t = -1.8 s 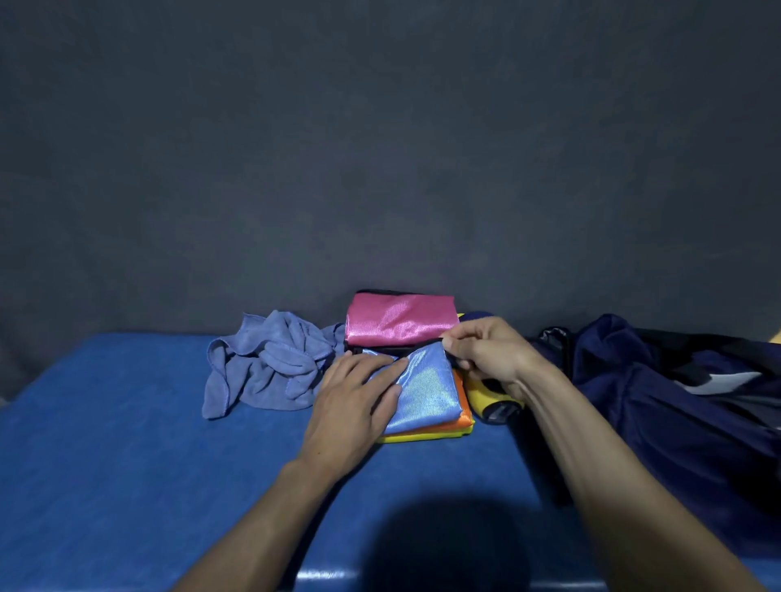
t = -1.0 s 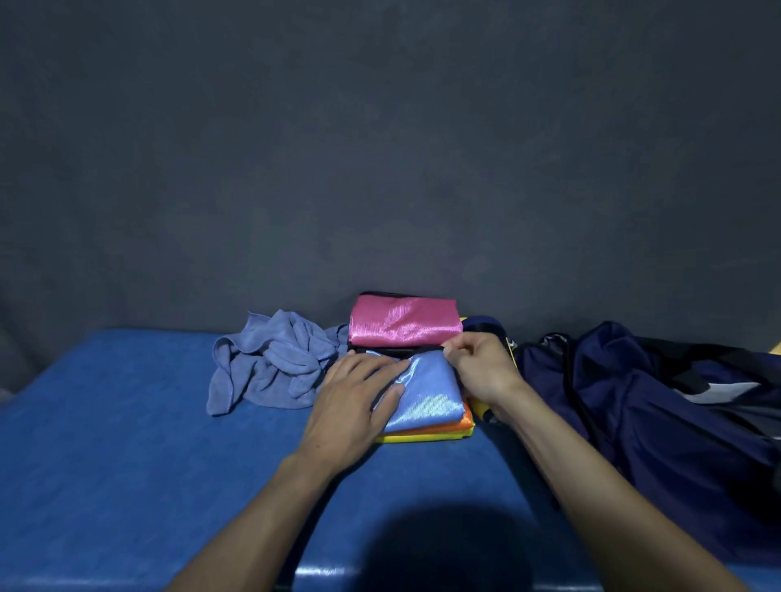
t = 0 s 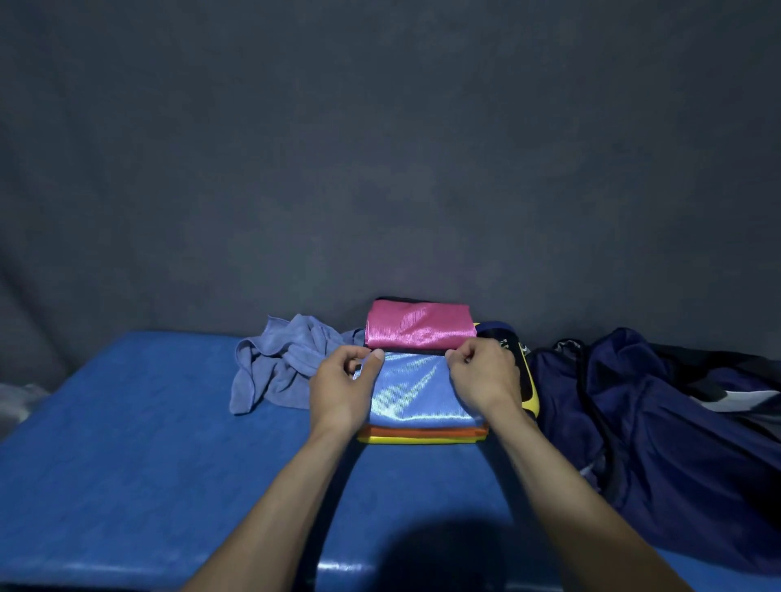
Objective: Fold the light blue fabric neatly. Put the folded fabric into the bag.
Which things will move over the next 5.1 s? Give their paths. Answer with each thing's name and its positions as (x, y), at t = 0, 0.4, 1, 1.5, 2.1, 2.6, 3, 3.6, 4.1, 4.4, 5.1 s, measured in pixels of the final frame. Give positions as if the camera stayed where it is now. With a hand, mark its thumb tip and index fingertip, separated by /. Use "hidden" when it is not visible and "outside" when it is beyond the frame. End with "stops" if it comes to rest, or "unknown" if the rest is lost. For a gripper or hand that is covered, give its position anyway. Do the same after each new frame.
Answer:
light blue satin fabric stack with orange and yellow layers: (417, 394) (412, 393) (411, 394) (415, 402) (411, 405) (420, 397) (433, 394) (437, 392) (537, 507) (635, 511) outside
left hand: (377, 349)/(373, 362) (376, 356)/(349, 361) (365, 364)/(362, 368) (403, 385)/(408, 371) (405, 400)/(406, 366) (417, 469)/(426, 413) (402, 441)/(422, 389) (399, 441)/(427, 393) (546, 531)/(524, 516) (645, 440)/(598, 383) (750, 266)/(760, 296)
right hand: (455, 351)/(459, 371) (454, 351)/(457, 369) (448, 350)/(460, 356) (427, 392)/(428, 378) (424, 400)/(420, 373) (472, 424)/(462, 414) (478, 449)/(467, 446) (459, 430)/(448, 436) (507, 482)/(480, 478) (621, 471)/(601, 450) outside

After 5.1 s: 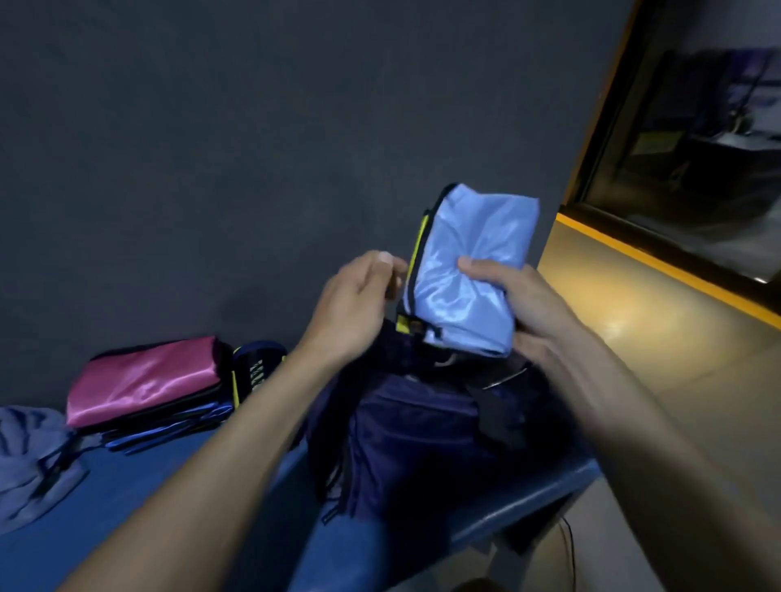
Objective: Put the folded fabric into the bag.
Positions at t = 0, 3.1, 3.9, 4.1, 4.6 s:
light blue satin fabric stack with orange and yellow layers: (470, 271) (401, 367) (408, 377) (407, 387) (405, 397)
navy duffel bag: (439, 427) (447, 413) (450, 427) (453, 437) (450, 437)
left hand: (388, 258)/(408, 281) (389, 285)/(380, 292) (419, 323)/(414, 314) (416, 442)/(383, 439) (391, 441)/(376, 438)
right hand: (456, 270)/(450, 261) (401, 398)/(393, 402) (398, 419)/(395, 387) (413, 428)/(395, 388) (413, 426)/(395, 372)

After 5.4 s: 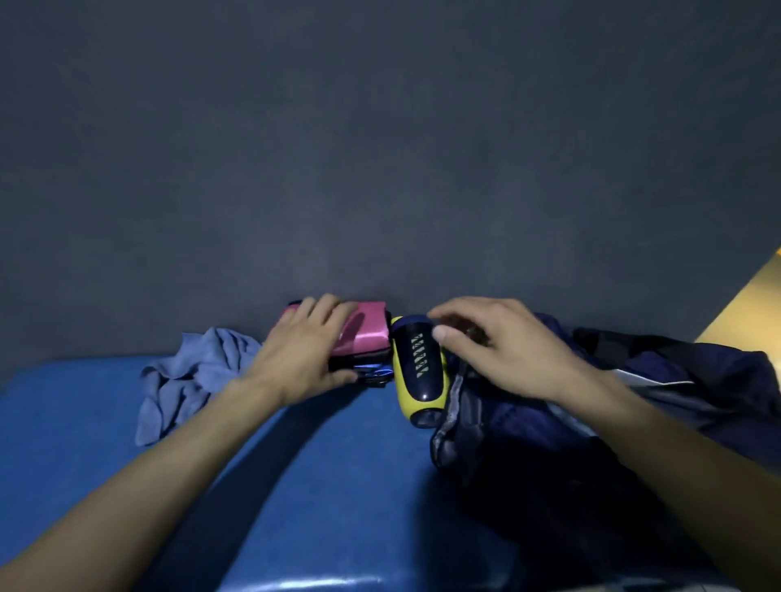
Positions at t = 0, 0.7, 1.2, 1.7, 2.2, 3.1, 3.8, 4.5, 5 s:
light blue satin fabric stack with orange and yellow layers: (574, 421) (574, 421) (574, 421) (574, 421) (574, 421) (556, 404) (546, 408) stops
pink satin fabric stack with dark layers: (351, 332) (342, 330) (335, 357) (435, 323) (772, 367) (614, 390) (621, 408) (613, 396) (610, 396)
navy duffel bag: (622, 446) (622, 446) (622, 446) (622, 446) (611, 473) (594, 462) (586, 460) (611, 465) (602, 450)
left hand: (358, 376)/(352, 307) (322, 382)/(338, 320) (337, 413)/(337, 357) (425, 255)/(421, 206) (604, 373)/(612, 389) (537, 433)/(572, 340) (652, 434)/(651, 388) (624, 439)/(627, 383) (615, 436)/(626, 385)
right hand: (438, 327)/(432, 320) (346, 364)/(343, 375) (330, 348)/(328, 367) (435, 281)/(442, 279) (763, 361)/(720, 353) (611, 406)/(602, 413) (615, 388)/(598, 372) (682, 405)/(739, 450) (669, 342)/(678, 316)

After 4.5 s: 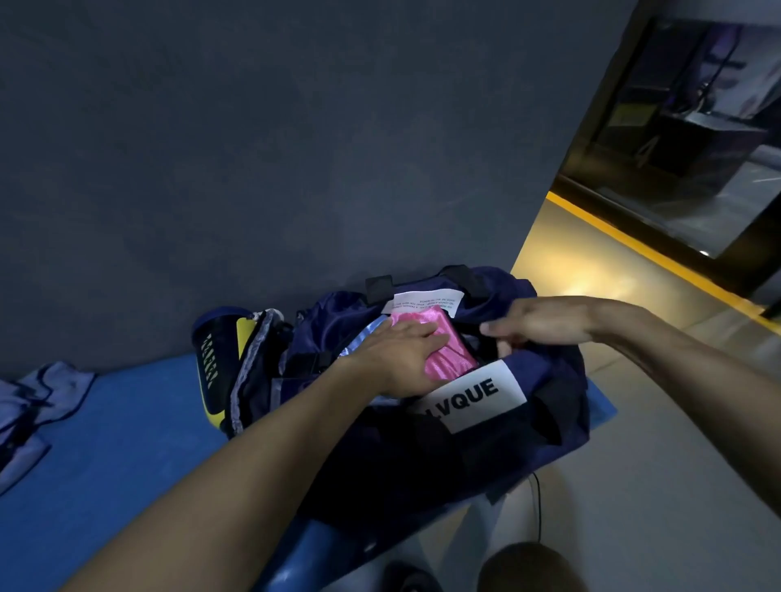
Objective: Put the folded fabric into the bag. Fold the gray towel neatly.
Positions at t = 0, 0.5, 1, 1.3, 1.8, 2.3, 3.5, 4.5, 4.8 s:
pink satin fabric stack with dark layers: (439, 344) (438, 344) (423, 350) stops
navy duffel bag: (433, 409) (433, 396) (437, 403) (440, 409) (445, 410) (438, 402) (326, 488) stops
gray-blue towel: (31, 415) (31, 415) (31, 415) (31, 415) (31, 415) (31, 415) (28, 400) (45, 524) (94, 502)
left hand: (446, 381)/(447, 330) (440, 381)/(446, 332) (380, 368)/(376, 374) (386, 426)/(341, 417) (422, 390)/(388, 409) (383, 382)/(345, 404) outside outside outside
right hand: (479, 340)/(518, 368) (470, 288)/(477, 263) (456, 370)/(469, 367) (455, 363)/(445, 368) (444, 345)/(483, 359) (455, 360)/(432, 359) (1, 517)/(6, 542) outside outside

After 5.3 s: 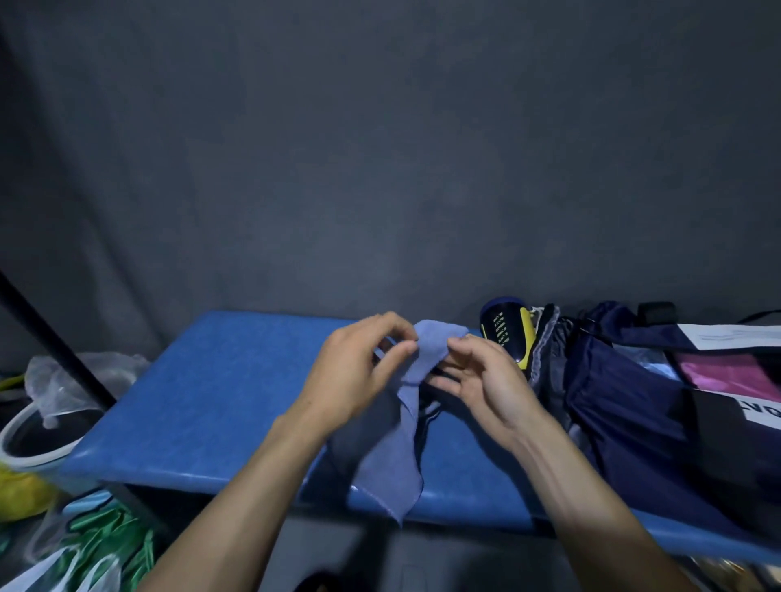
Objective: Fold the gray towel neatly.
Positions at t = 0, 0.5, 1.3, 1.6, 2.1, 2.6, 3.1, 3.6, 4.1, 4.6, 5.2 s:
gray-blue towel: (390, 427) (398, 432) (395, 395) (428, 444) (384, 389) (414, 430) (426, 437) (408, 414) (428, 363) (383, 447) (395, 453)
left hand: (412, 342)/(412, 339) (414, 355)/(407, 355) (248, 281)/(261, 289) (411, 366)/(405, 385) (296, 276)/(299, 299) (385, 330)/(387, 349) (412, 323)/(420, 331) (367, 286)/(373, 288) (287, 259)/(293, 262) (404, 333)/(407, 331) (427, 343)/(416, 327)
right hand: (443, 347)/(435, 347) (442, 372)/(410, 350) (456, 337)/(458, 352) (423, 361)/(429, 371) (452, 366)/(462, 385) (482, 341)/(476, 340) (442, 338)/(449, 290) (438, 381)/(431, 378) (561, 317)/(572, 355) (422, 359)/(428, 328) (434, 337)/(445, 322)

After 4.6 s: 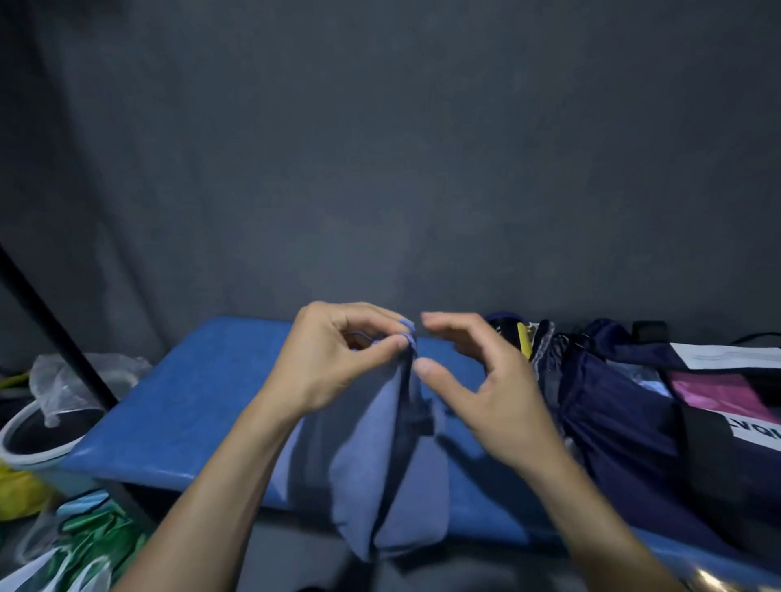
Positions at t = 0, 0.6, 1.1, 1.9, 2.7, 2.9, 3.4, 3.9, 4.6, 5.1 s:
gray-blue towel: (378, 452) (390, 458) (421, 443) (454, 425) (453, 382) (477, 413) (391, 419) (381, 391) (382, 402) (383, 405)
left hand: (402, 342)/(405, 339) (425, 351)/(414, 335) (407, 372)/(399, 353) (384, 392)/(373, 396) (283, 260)/(281, 251) (244, 240)/(267, 210) (257, 305)/(264, 315) (285, 348)/(287, 354) (281, 426)/(283, 426) (288, 441)/(287, 430)
right hand: (419, 366)/(426, 337) (431, 346)/(442, 332) (517, 303)/(517, 311) (574, 291)/(575, 298) (688, 288)/(663, 286) (752, 270)/(721, 272) (536, 320)/(536, 323) (478, 361)/(477, 357) (489, 427)/(483, 424) (478, 447)/(478, 439)

